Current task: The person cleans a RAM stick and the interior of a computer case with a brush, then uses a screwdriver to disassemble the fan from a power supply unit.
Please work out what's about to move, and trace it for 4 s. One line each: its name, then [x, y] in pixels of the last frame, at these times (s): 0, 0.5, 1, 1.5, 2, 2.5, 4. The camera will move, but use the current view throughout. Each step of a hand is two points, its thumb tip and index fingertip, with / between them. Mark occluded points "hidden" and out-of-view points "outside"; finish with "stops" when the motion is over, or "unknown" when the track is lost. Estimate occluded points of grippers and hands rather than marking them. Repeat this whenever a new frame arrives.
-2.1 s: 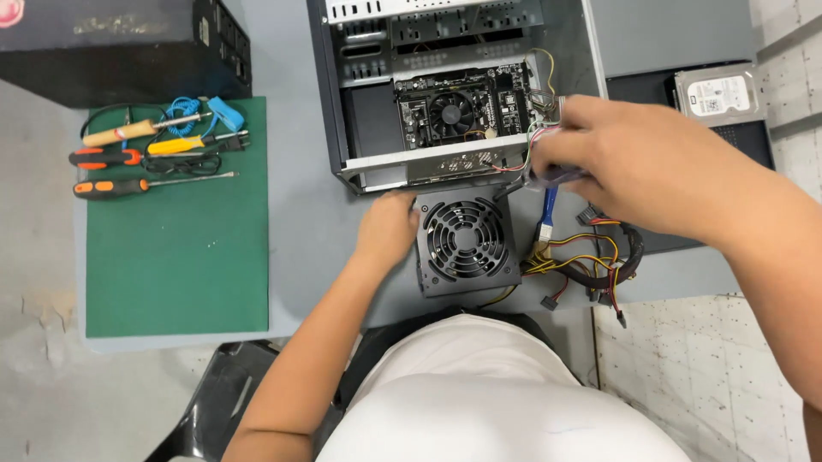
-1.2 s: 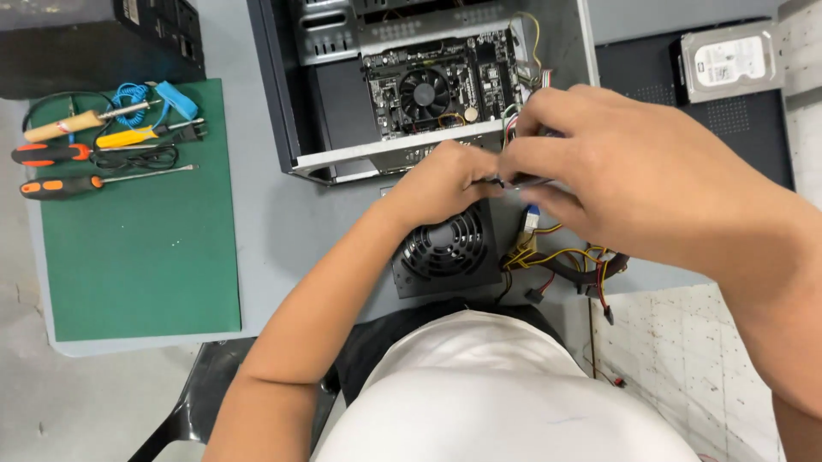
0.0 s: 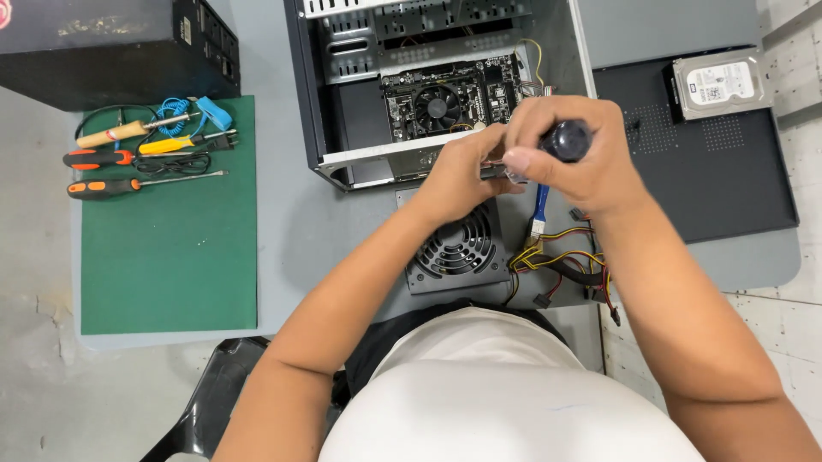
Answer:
screwdriver with clear dark handle: [533, 157] [519, 136] [537, 152] [520, 173] [442, 160] [411, 201] [429, 174]
small black screw: hidden hidden hidden [439, 207] [344, 249] hidden [334, 273]
left hand: [522, 185]/[511, 159] [525, 185]/[508, 151] [515, 204]/[505, 168] [444, 217]/[444, 223] [350, 257]/[348, 243] [362, 186]/[376, 167] [416, 252]/[395, 188]
right hand: [503, 154]/[526, 161] [490, 144]/[515, 102] [519, 125]/[525, 133] [556, 117]/[553, 142] [463, 95]/[473, 114] [395, 193]/[398, 205] [440, 144]/[436, 159]

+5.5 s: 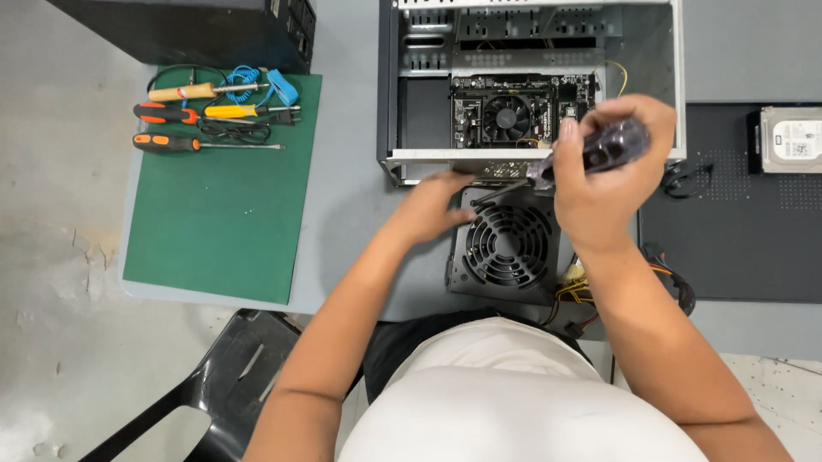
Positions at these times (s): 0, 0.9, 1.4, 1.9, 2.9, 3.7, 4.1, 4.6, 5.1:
screwdriver with clear dark handle: [559, 167] [473, 221] [483, 237] [475, 232] [488, 229] [514, 226] [512, 224] [504, 227] [551, 277]
black power supply unit with fan: [505, 245] [495, 267] stops
left hand: [479, 218]/[474, 175] [466, 260]/[454, 208] [460, 270]/[446, 217] [473, 240]/[475, 234] [486, 244]/[469, 225] [480, 241]/[466, 220] [477, 240]/[479, 216] [483, 247]/[481, 214] [465, 226]/[475, 217]
right hand: [572, 117]/[602, 114] [474, 238]/[492, 215] [522, 237]/[509, 230] [483, 245]/[505, 221] [479, 240]/[468, 213] [466, 231]/[485, 186] [456, 230]/[482, 178] [468, 215]/[477, 215] [555, 270]/[551, 274]

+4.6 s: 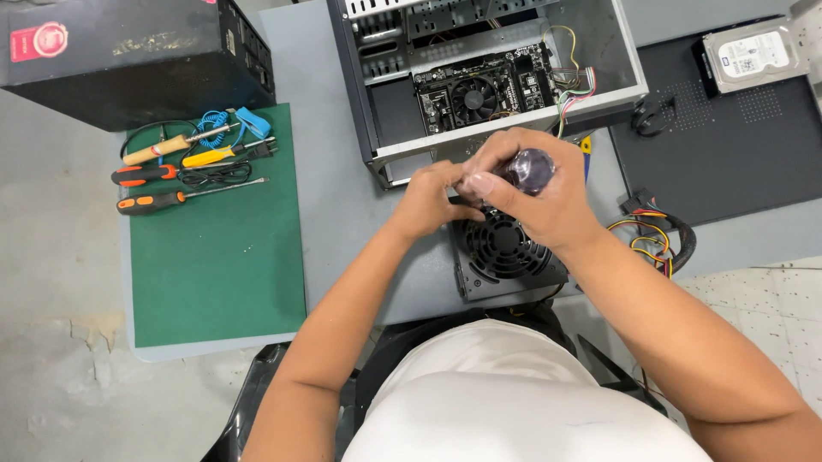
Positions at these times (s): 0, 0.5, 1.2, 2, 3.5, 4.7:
screwdriver with clear dark handle: [503, 178] [560, 212] [568, 263] [501, 287] [505, 289] [528, 271]
small black screw: hidden [463, 205] [431, 220] [381, 244] stops
left hand: [483, 221]/[474, 191] [461, 209]/[468, 198] [403, 224]/[405, 218] [477, 289]/[481, 285] [515, 340]/[543, 277] [499, 300]/[496, 278]
right hand: [468, 175]/[476, 175] [562, 204]/[559, 210] [608, 243]/[597, 251] [481, 317]/[476, 304] [548, 308]/[541, 305] [523, 328]/[513, 260]

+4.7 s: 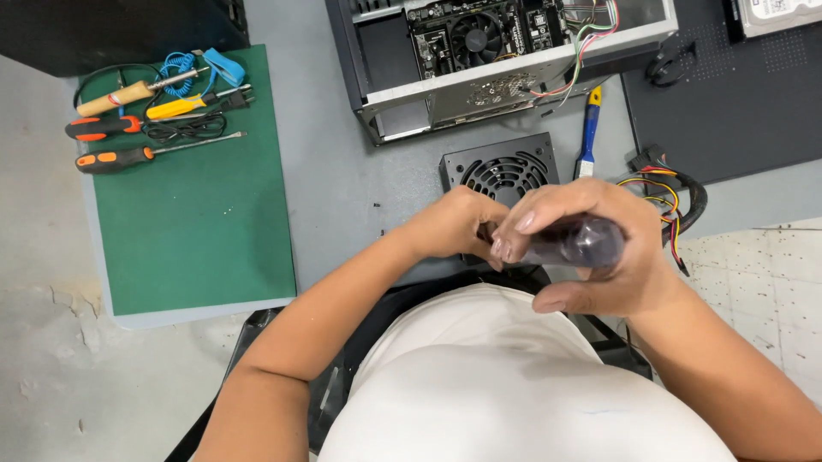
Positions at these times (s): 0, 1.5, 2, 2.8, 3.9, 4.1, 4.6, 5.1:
screwdriver with clear dark handle: [546, 241] [535, 254] [512, 268] [536, 248] [535, 248] [534, 240] [548, 241] [563, 242]
left hand: [500, 268]/[497, 245] [479, 241]/[506, 243] [487, 254]/[505, 244] [496, 263]/[499, 244] [492, 260]/[509, 235] [496, 265]/[508, 230] [487, 247]/[504, 218] [471, 248]/[469, 237]
right hand: [538, 306]/[529, 228] [547, 334]/[497, 244] [532, 337]/[492, 259] [505, 304]/[505, 235] [505, 308]/[505, 237] [511, 310]/[507, 234] [529, 265]/[532, 236] [581, 265]/[568, 242]

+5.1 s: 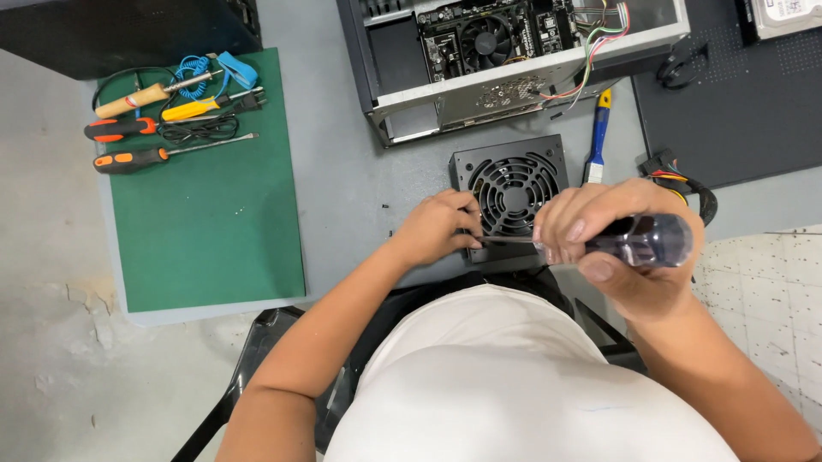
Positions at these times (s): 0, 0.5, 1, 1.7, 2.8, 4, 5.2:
screwdriver with clear dark handle: [572, 241] [567, 238] [582, 215] [543, 251] [504, 275] [542, 295] [491, 202]
small black screw: [479, 239] [387, 224] stops
left hand: [478, 248]/[476, 238] [391, 230]/[382, 217] [482, 265]/[483, 246] [477, 257]/[493, 233] [488, 275]/[505, 267] [494, 264]/[497, 251] [482, 268]/[488, 281]
right hand: [589, 264]/[576, 241] [603, 236]/[593, 223] [628, 179]/[630, 183] [519, 277]/[539, 263] [551, 299]/[544, 311] [521, 338]/[497, 273] [524, 192]/[555, 163]

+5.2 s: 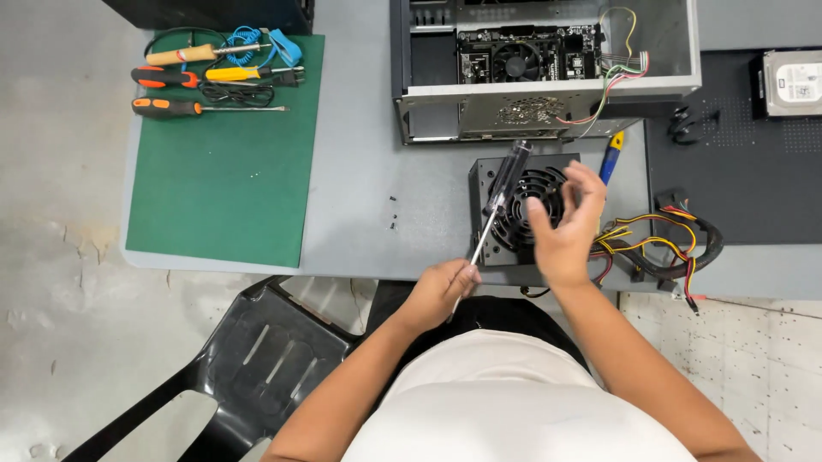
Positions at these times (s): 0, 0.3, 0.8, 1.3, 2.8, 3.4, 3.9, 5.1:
screwdriver with clear dark handle: [496, 208] [585, 217] [586, 211] [619, 228] [714, 216] [728, 228] [677, 266] [744, 248]
left hand: [476, 268]/[479, 283] [492, 264]/[497, 256] [498, 248]/[482, 241] [497, 265]/[490, 241] [496, 228]/[495, 205] [550, 260]/[553, 230] [554, 261]/[563, 223] [622, 256]/[657, 223]
right hand: [528, 199]/[561, 178] [597, 169]/[590, 161] [572, 214]/[594, 212] [637, 180]/[634, 197] [803, 158]/[775, 192] [745, 194]/[738, 209] [751, 285]/[683, 281] [733, 247]/[766, 180]

